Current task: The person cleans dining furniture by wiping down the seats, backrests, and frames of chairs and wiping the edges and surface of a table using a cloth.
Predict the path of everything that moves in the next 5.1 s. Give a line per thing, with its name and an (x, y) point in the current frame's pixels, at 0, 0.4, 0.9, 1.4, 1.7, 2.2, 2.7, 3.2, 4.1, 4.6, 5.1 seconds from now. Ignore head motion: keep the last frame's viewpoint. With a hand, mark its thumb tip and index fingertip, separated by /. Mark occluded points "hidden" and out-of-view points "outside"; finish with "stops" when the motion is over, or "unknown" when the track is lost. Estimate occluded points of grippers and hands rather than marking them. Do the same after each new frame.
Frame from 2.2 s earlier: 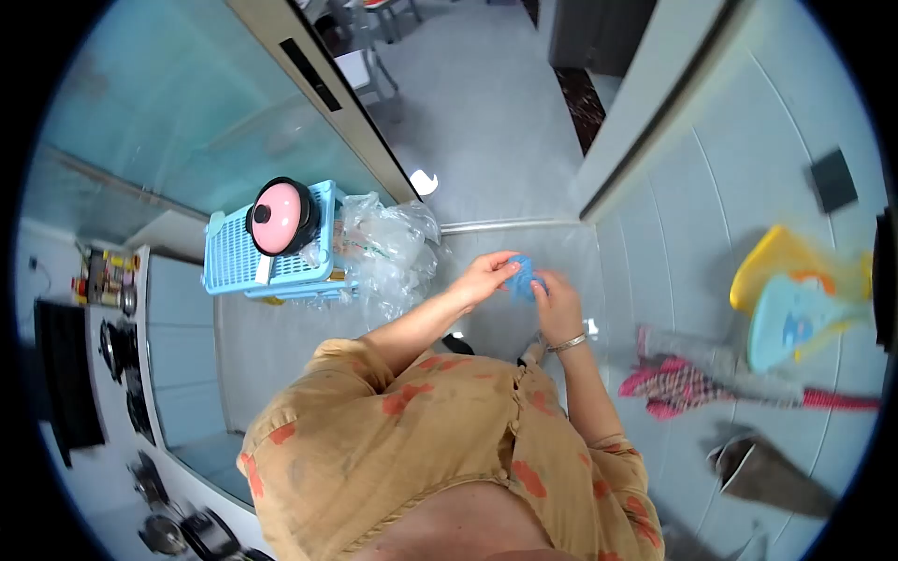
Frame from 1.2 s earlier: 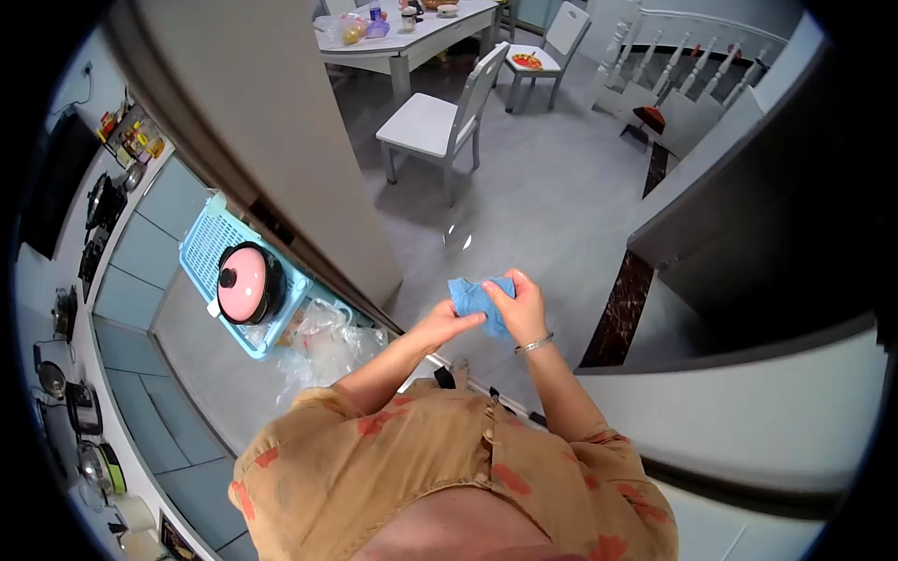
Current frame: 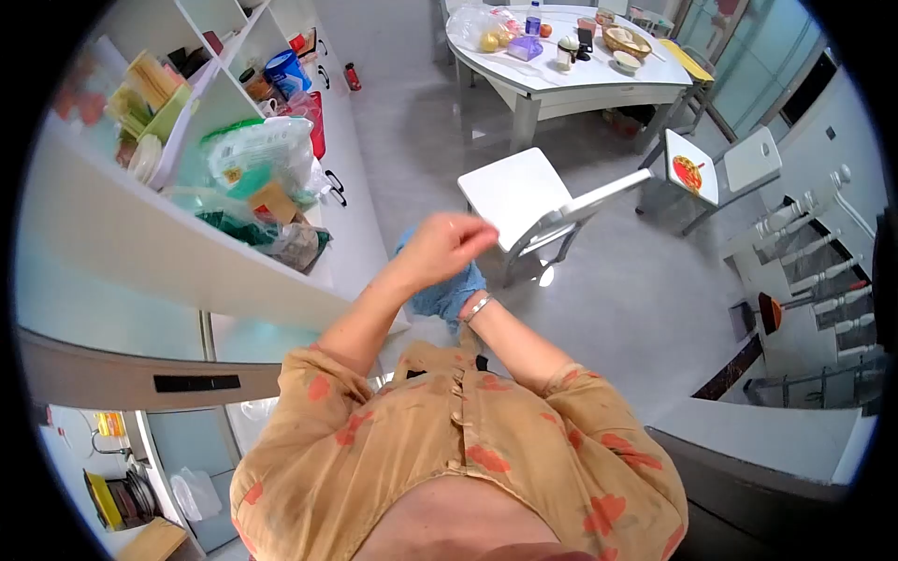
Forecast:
blue cleaning cloth: (442, 292) (402, 184) (444, 70) (431, 20) (409, 16) (374, 7) outside outside outside outside outside
left hand: (493, 243)/(496, 230) (465, 94)/(468, 95) (437, 57)/(441, 51) (432, 19)/(428, 7) (416, 8)/(412, 2) (372, 7)/(382, 7) outside outside outside outside (453, 1)/(459, 3)
right hand: (410, 265)/(410, 245) (401, 164)/(389, 167) (461, 51)/(446, 50) (446, 15)/(430, 17) (426, 14)/(414, 19) (368, 4)/outside outside outside outside outside outside

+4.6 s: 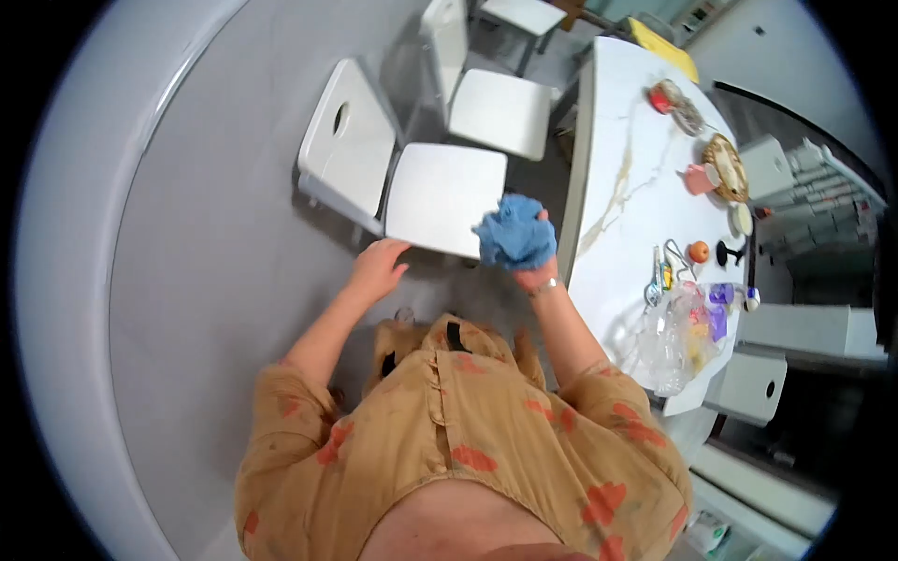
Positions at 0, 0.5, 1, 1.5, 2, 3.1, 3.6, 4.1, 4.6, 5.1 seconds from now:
blue cleaning cloth: (515, 234) (526, 340) (510, 362) (512, 362) (553, 387) (484, 371) (426, 278) (444, 305) (461, 339) (397, 386)
white and grey dining chair: (421, 192) (424, 188) (424, 201) (427, 209) (406, 257) (380, 348) (381, 353) (378, 359) (369, 371) (370, 372)
left hand: (404, 262)/(407, 246) (375, 191)/(389, 186) (381, 237)/(383, 224) (392, 247)/(386, 245) (376, 315)/(374, 312) (355, 409)/(348, 398) (431, 390)/(436, 391) (401, 407)/(409, 408) (385, 422)/(384, 426) (409, 428)/(392, 434)
right hand: (544, 208)/(508, 201) (563, 329)/(535, 307) (543, 352)/(517, 337) (544, 351)/(517, 336) (581, 367)/(552, 361) (487, 343)/(467, 356) (407, 275)/(412, 267) (430, 304)/(436, 290) (445, 336)/(450, 325) (393, 384)/(383, 360)

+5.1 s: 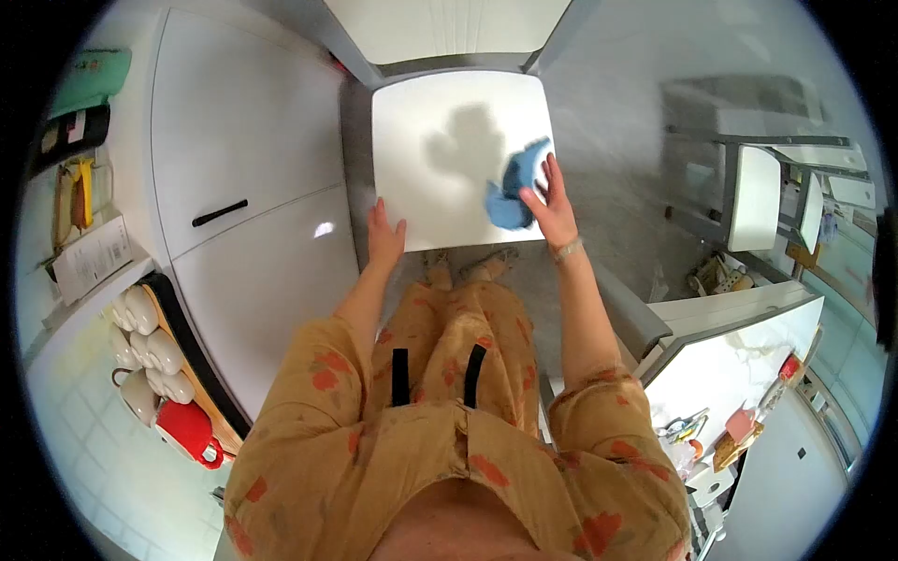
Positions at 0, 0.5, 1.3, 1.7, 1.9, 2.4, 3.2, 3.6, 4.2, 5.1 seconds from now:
blue cleaning cloth: (516, 189) (450, 152) (388, 179) (399, 193) (449, 229) (476, 93) (438, 84) (473, 87) (507, 84) (551, 163)
left hand: (403, 219)/(377, 196) (390, 209)/(372, 192) (389, 214)/(371, 197) (368, 209)/(347, 199) (406, 181)/(387, 158) (470, 163)/(459, 133) stops
right hand: (527, 183)/(551, 155) (424, 168)/(433, 139) (381, 191)/(366, 171) (387, 229)/(372, 206) (458, 240)/(447, 214) (442, 102)/(450, 78) (422, 101)/(431, 71) (432, 94)/(456, 67) (481, 78)/(502, 65) (543, 173)/(560, 167)

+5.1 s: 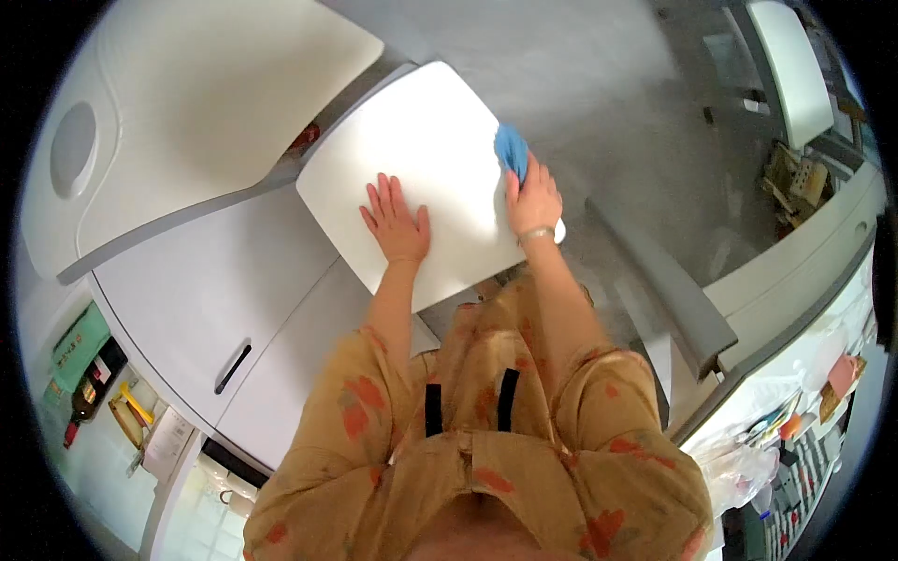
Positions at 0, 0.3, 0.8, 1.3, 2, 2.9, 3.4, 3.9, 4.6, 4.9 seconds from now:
blue cleaning cloth: (512, 151) (540, 191) (541, 237) (535, 180) (544, 197) (489, 115) (546, 220) (438, 309) (399, 297) (442, 301)
left hand: (422, 204)/(393, 175) (444, 193)/(426, 162) (572, 217)/(584, 182) (561, 242)/(543, 218) (563, 237)/(570, 205) (529, 212)/(529, 175) (494, 219)/(486, 178) (432, 321)/(441, 302) (389, 304)/(398, 291) (429, 305)/(434, 277)
right hand: (507, 171)/(528, 149) (530, 212)/(555, 188) (559, 206)/(543, 203) (530, 171)/(530, 169) (538, 174)/(528, 175) (490, 99)/(474, 107) (540, 205)/(541, 202) (454, 331)/(451, 309) (527, 155)/(562, 169) (530, 159)/(560, 164)

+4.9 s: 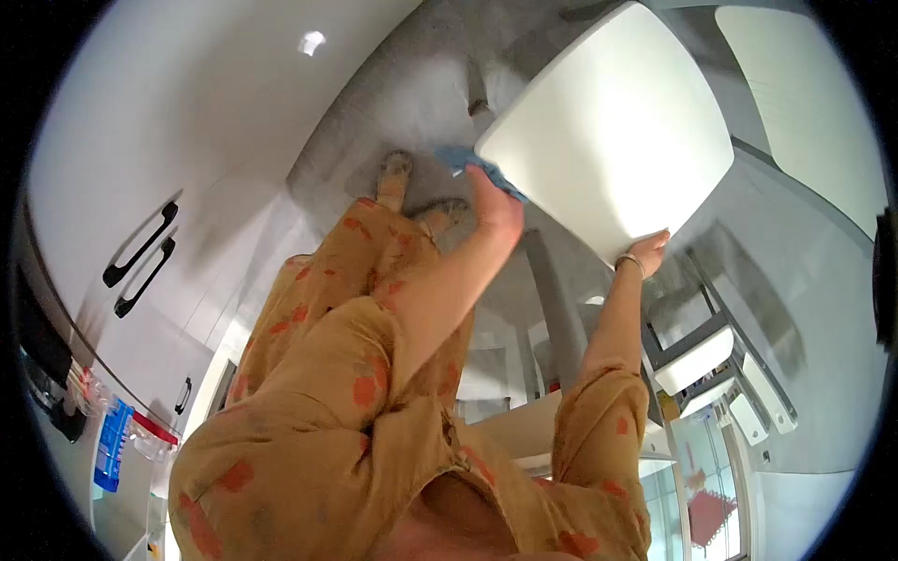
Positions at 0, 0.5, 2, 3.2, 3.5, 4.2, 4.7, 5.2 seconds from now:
blue cleaning cloth: (478, 171) (592, 260) (472, 139) (590, 18) (508, 97) outside (601, 8) outside
left hand: (473, 159)/(498, 147) (580, 224)/(597, 232) (464, 121)/(474, 130) (583, 6)/(591, 2) (523, 89)/(531, 77) outside outside/(590, 3) outside
right hand: (668, 226)/(649, 239) (668, 228)/(661, 235) (478, 153)/(486, 115) (482, 156)/(491, 112) (485, 156)/(492, 110) (632, 27)/(634, 1) stops

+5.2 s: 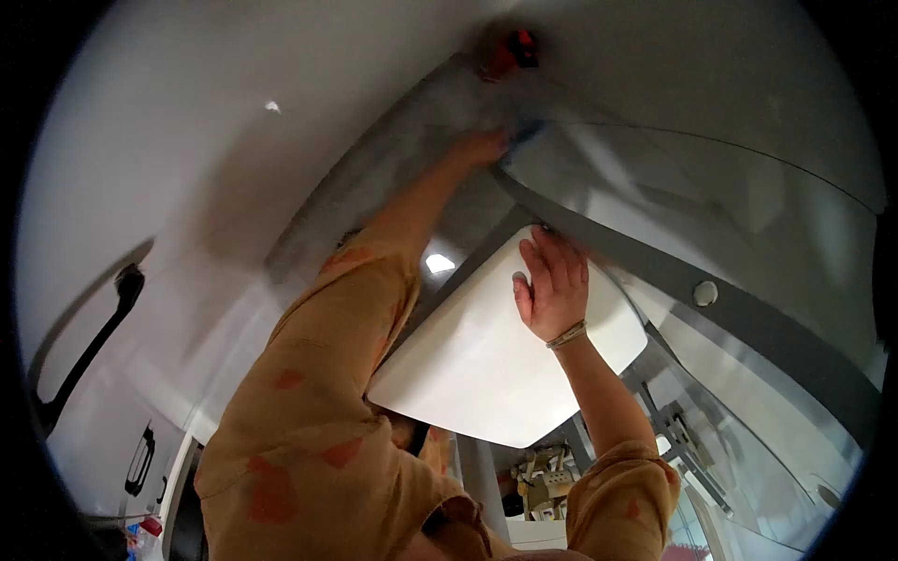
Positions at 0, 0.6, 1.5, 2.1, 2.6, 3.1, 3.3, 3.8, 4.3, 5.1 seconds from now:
blue cleaning cloth: (521, 137) (619, 221) hidden hidden hidden hidden (815, 469) hidden hidden (814, 498)
left hand: (507, 140)/(511, 132) (624, 204)/(623, 220) unknown

